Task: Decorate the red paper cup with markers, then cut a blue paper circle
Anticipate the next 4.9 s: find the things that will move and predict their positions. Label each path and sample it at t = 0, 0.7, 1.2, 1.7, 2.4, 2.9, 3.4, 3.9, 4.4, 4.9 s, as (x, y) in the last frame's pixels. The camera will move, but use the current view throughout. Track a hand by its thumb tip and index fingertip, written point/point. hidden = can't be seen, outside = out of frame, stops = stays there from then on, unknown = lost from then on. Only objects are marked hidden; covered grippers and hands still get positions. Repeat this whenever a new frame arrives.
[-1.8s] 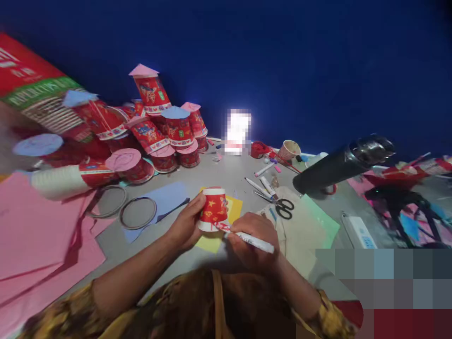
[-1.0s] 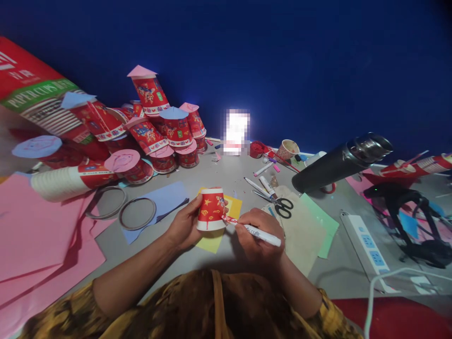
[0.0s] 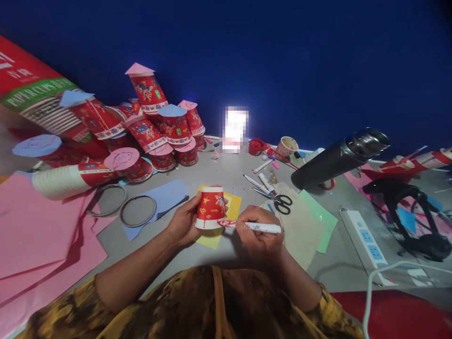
white marker with red tip: (251, 226) (252, 226) (252, 226) (254, 225) (255, 226) (252, 228) (246, 230) (247, 229) (243, 232) (247, 227)
right hand: (240, 220)/(238, 231) (241, 219)/(239, 228) (240, 220)/(237, 228) (240, 219)/(237, 226) (243, 217)/(240, 226) (238, 220)/(234, 228) (233, 225)/(230, 233) (235, 225)/(234, 234) (229, 228)/(227, 233) (234, 223)/(234, 231)

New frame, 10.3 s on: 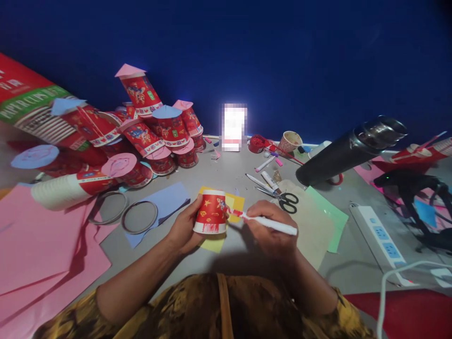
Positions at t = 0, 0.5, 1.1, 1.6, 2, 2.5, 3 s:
red paper cup with white rim: (212, 212) (208, 209) (210, 210) (210, 211) (210, 210) (209, 211) (202, 203)
white marker with red tip: (264, 221) (249, 226) (245, 229) (245, 229) (249, 229) (247, 226) (254, 188)
left hand: (205, 195)/(221, 199) (203, 192)/(218, 194) (205, 194)/(220, 196) (208, 195)/(222, 196) (208, 195)/(220, 196) (209, 192)/(215, 192) (200, 191)/(212, 193)
right hand: (247, 217)/(246, 220) (241, 227)/(233, 226) (234, 229)/(228, 230) (234, 228)/(228, 229) (237, 231)/(231, 230) (236, 225)/(229, 226) (250, 198)/(248, 182)

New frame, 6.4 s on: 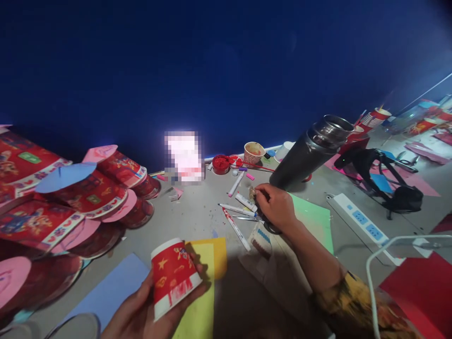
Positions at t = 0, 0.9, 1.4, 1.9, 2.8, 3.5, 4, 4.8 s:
red paper cup with white rim: (174, 275) (172, 274) (175, 273) (174, 279) (172, 293) (175, 293) (178, 294) (177, 290)
white marker with blue end: (235, 209) (235, 209) (231, 206) (215, 273) outside (215, 325) (218, 323) outside
left hand: (161, 286)/(168, 251) (156, 274)/(176, 244) (153, 265)/(183, 246) (159, 263)/(178, 257) (158, 281)/(180, 262) (166, 280)/(184, 263) (167, 282)/(185, 259) (164, 280)/(182, 256)
right hand: (258, 193)/(253, 192) (241, 204)/(242, 207) (233, 207)/(236, 208) (230, 302)/(211, 267) outside (204, 330)/(200, 337) (204, 332)/(204, 334) outside

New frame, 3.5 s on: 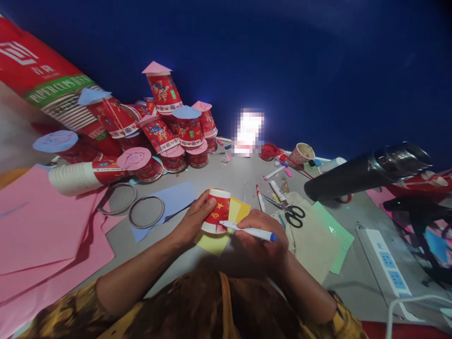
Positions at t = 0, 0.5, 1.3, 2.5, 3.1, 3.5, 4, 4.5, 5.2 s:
white marker with blue end: (249, 231) (251, 231) (246, 240) (249, 247) (251, 242) (255, 244) (259, 243) (262, 245) (262, 246)
right hand: (240, 231)/(237, 232) (241, 230)/(239, 232) (234, 242)/(231, 243) (236, 242)/(232, 243) (240, 238)/(236, 240) (243, 240)/(238, 241) (248, 237)/(243, 240) (253, 237)/(248, 242) (254, 240)/(249, 248)

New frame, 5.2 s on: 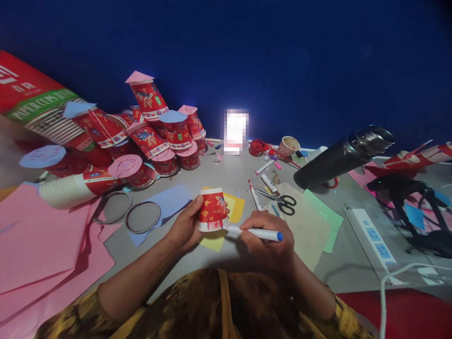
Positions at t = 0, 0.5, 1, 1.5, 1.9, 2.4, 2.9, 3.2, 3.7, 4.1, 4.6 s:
left hand: (205, 195)/(219, 195) (207, 195)/(220, 196) (208, 199)/(220, 199) (210, 200)/(222, 200) (209, 200)/(220, 201) (213, 202)/(220, 198) stops
right hand: (246, 227)/(241, 235) (246, 226)/(242, 235) (246, 222)/(241, 229) (242, 221)/(238, 227) (245, 221)/(240, 228) (240, 225)/(235, 230) (241, 223)/(236, 228) (240, 227)/(235, 233) (238, 227)/(233, 231) (244, 222)/(239, 228) (245, 222)/(241, 227)

